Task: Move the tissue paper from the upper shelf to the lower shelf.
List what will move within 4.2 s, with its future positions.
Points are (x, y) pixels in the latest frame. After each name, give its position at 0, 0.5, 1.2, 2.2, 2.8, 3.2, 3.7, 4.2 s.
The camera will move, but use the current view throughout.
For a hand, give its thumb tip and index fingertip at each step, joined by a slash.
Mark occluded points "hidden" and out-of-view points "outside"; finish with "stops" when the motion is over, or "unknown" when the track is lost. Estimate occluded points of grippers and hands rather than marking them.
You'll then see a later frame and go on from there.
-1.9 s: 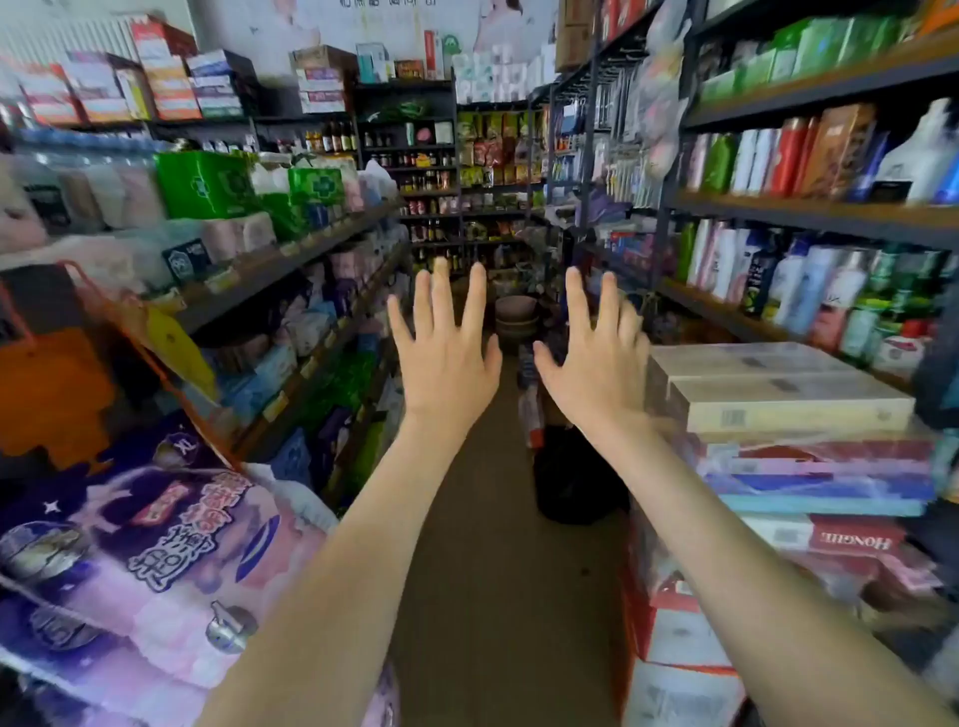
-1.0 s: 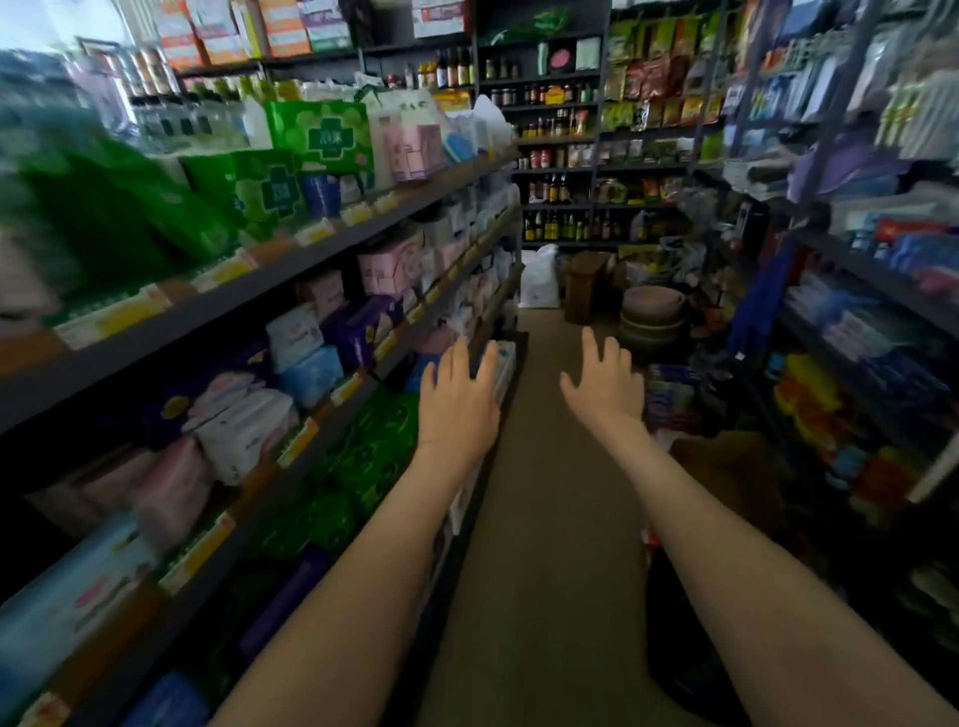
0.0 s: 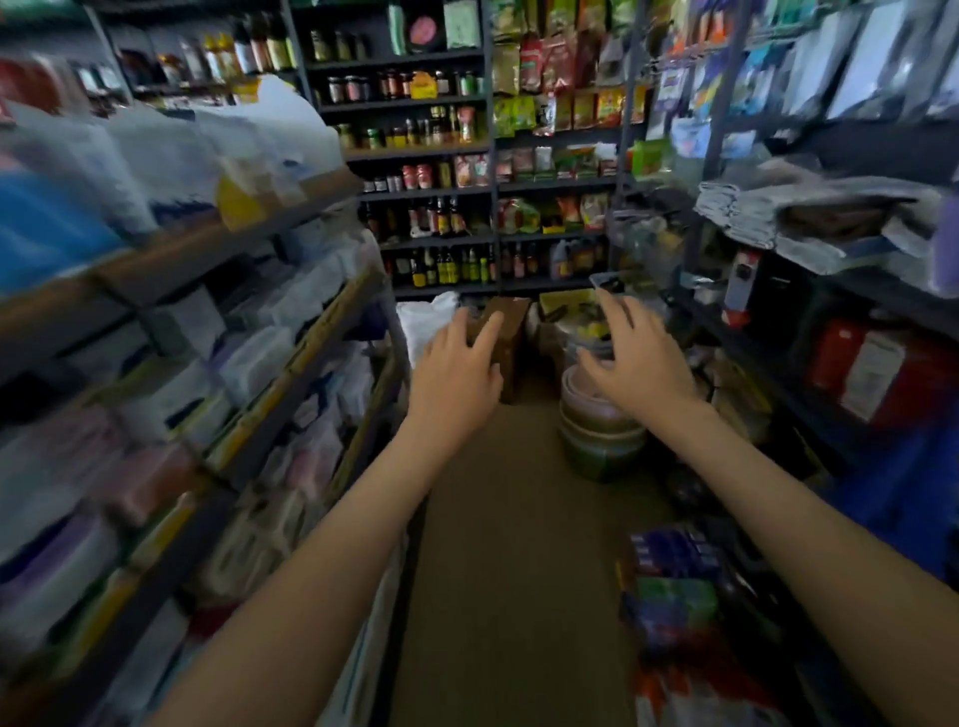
beige tissue pack: hidden (228, 183) (228, 183) (252, 137) (346, 256) (352, 405) (284, 478) (275, 482)
left hand: (490, 366)/(491, 314) (383, 211)/(376, 179) (290, 173)/(267, 149) (252, 175)/(242, 123) (354, 301)/(340, 266) (377, 436)/(344, 424) (309, 501)/(273, 500) (296, 522)/(250, 521)
right hand: (578, 342)/(602, 285) (429, 201)/(434, 166) (303, 164)/(290, 130) (256, 161)/(226, 105) (345, 283)/(311, 244) (363, 439)/(316, 412) (301, 497)/(265, 476) (280, 500)/(243, 488)

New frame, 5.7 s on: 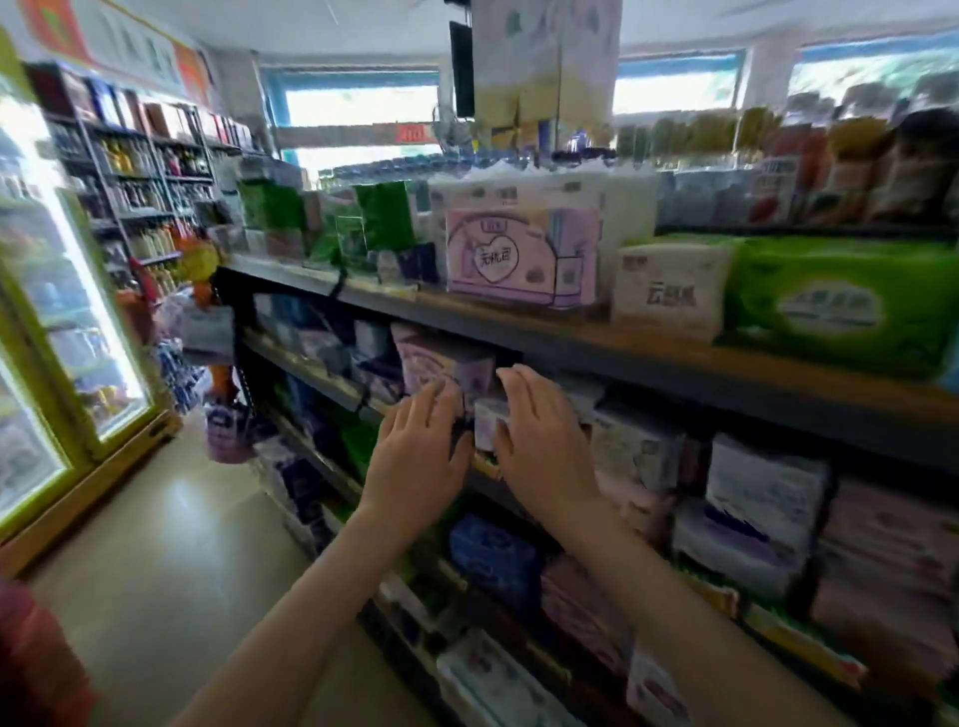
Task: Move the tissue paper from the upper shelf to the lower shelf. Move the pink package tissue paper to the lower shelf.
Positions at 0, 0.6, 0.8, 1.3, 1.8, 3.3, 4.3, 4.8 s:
beige tissue pack: (670, 289) (654, 287) (658, 276) (685, 322) outside outside outside outside
left hand: (466, 433)/(446, 398) (598, 304)/(594, 242) (602, 307)/(599, 244) (616, 390)/(605, 317) outside/(700, 686) outside outside outside
right hand: (500, 415)/(506, 375) (650, 291)/(689, 201) (663, 299)/(677, 191) (696, 362)/(712, 277) outside outside outside outside

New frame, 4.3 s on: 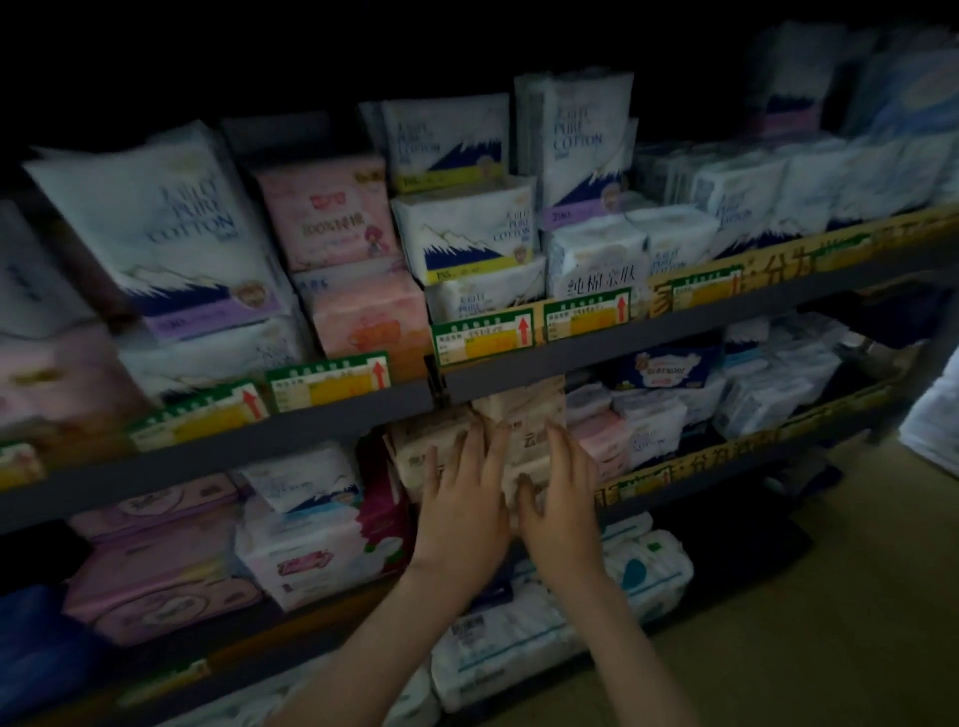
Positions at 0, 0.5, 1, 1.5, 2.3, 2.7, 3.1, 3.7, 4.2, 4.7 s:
left hand: (499, 505)/(495, 430) outside outside outside outside unknown
right hand: (522, 476)/(543, 418) (460, 19)/outside outside outside outside unknown

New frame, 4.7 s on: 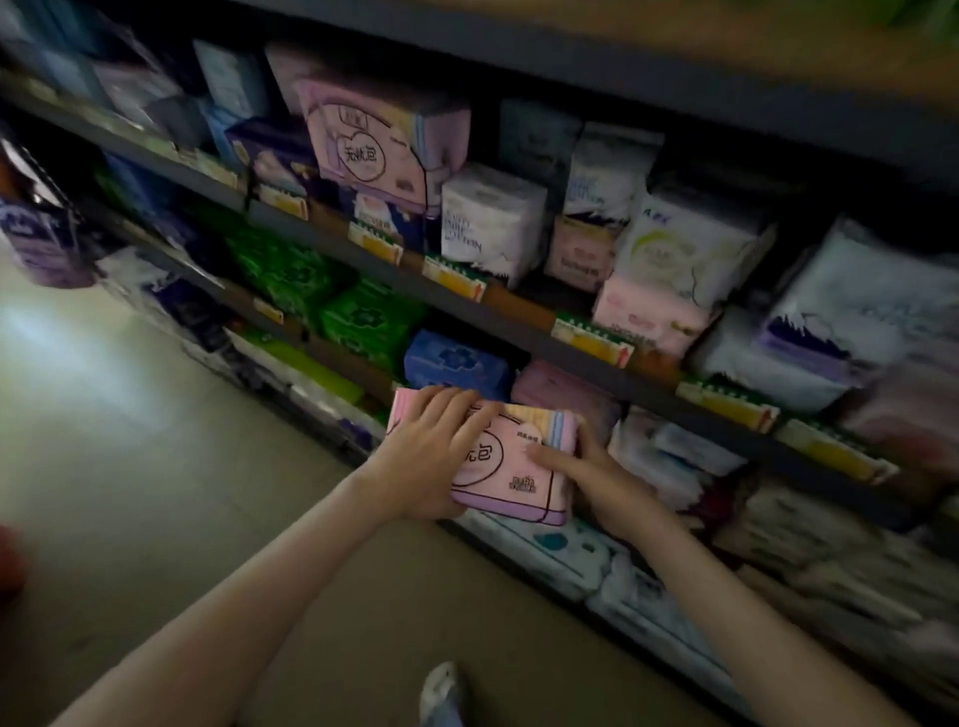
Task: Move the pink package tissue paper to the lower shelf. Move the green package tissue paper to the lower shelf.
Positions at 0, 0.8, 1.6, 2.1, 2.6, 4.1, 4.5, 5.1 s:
pink tissue pack with heart logo: (487, 454) (546, 421) (561, 386) (560, 385) (560, 385) hidden hidden hidden
left hand: (467, 513)/(487, 407) (540, 459)/(504, 400) (516, 428)/(507, 388) (443, 415)/(455, 374) (428, 394)/(432, 350) outside outside outside
right hand: (521, 444)/(541, 416) (548, 454)/(597, 426) (551, 438)/(561, 392) (460, 412)/(468, 366) (440, 420)/(447, 379) outside outside outside

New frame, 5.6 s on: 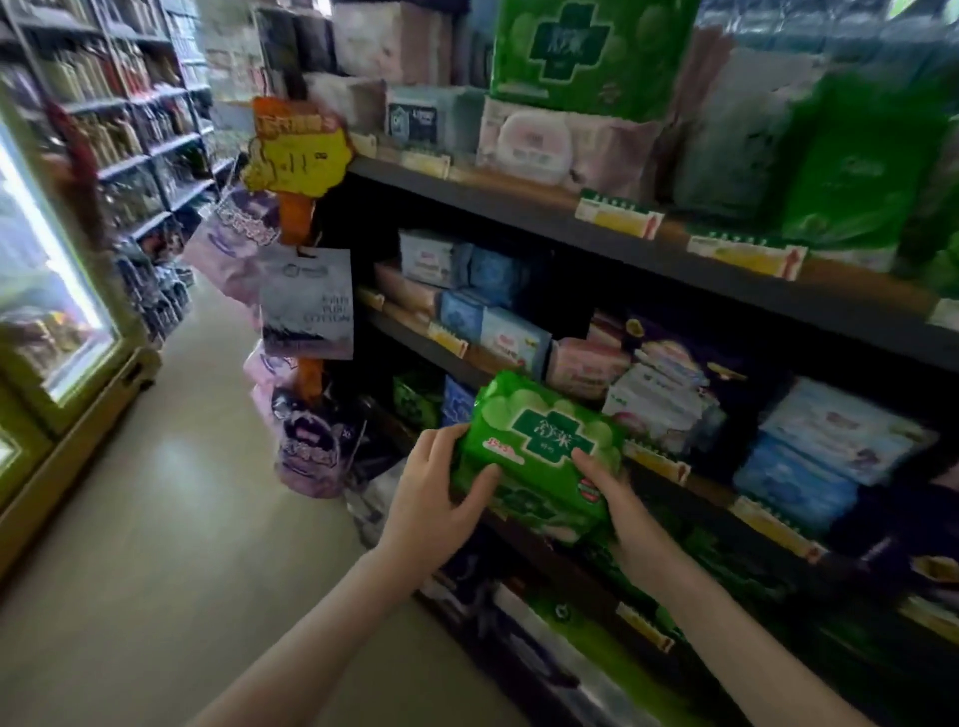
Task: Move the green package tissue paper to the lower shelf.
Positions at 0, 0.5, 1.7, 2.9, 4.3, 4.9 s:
small green tissue pack: (539, 454) (417, 433) (346, 451) (334, 449) (409, 367) (408, 383)
small green tissue pack: (418, 399) (418, 399) (408, 394) (391, 401) hidden hidden
left hand: (496, 463)/(480, 429) (377, 429)/(370, 407) (323, 459)/(324, 457) (311, 455)/(323, 446) (417, 402)/(400, 372) (333, 350)/(335, 323)
right hand: (573, 445)/(586, 446) (421, 433)/(455, 410) (406, 413)/(412, 373) (384, 397)/(391, 368) (417, 392)/(406, 361) (349, 346)/(347, 315)

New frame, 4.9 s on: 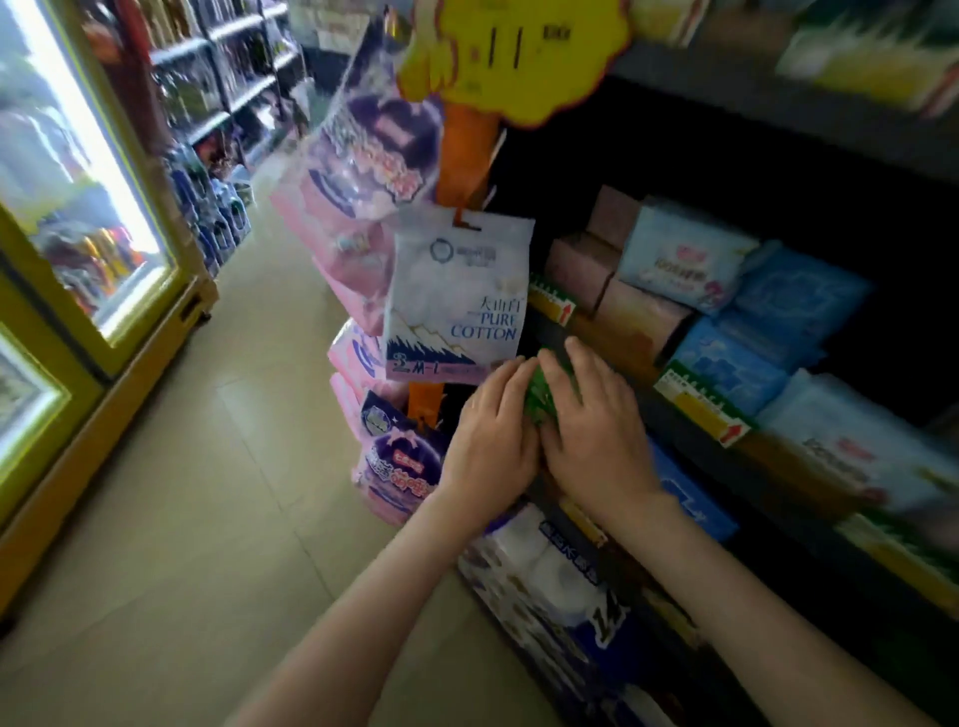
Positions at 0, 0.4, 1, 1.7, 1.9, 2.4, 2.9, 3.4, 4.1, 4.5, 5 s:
left hand: (528, 411)/(530, 360) outside outside outside (871, 403)/(820, 308) outside/(869, 702) outside outside outside outside outside
right hand: (550, 404)/(552, 348) outside unknown

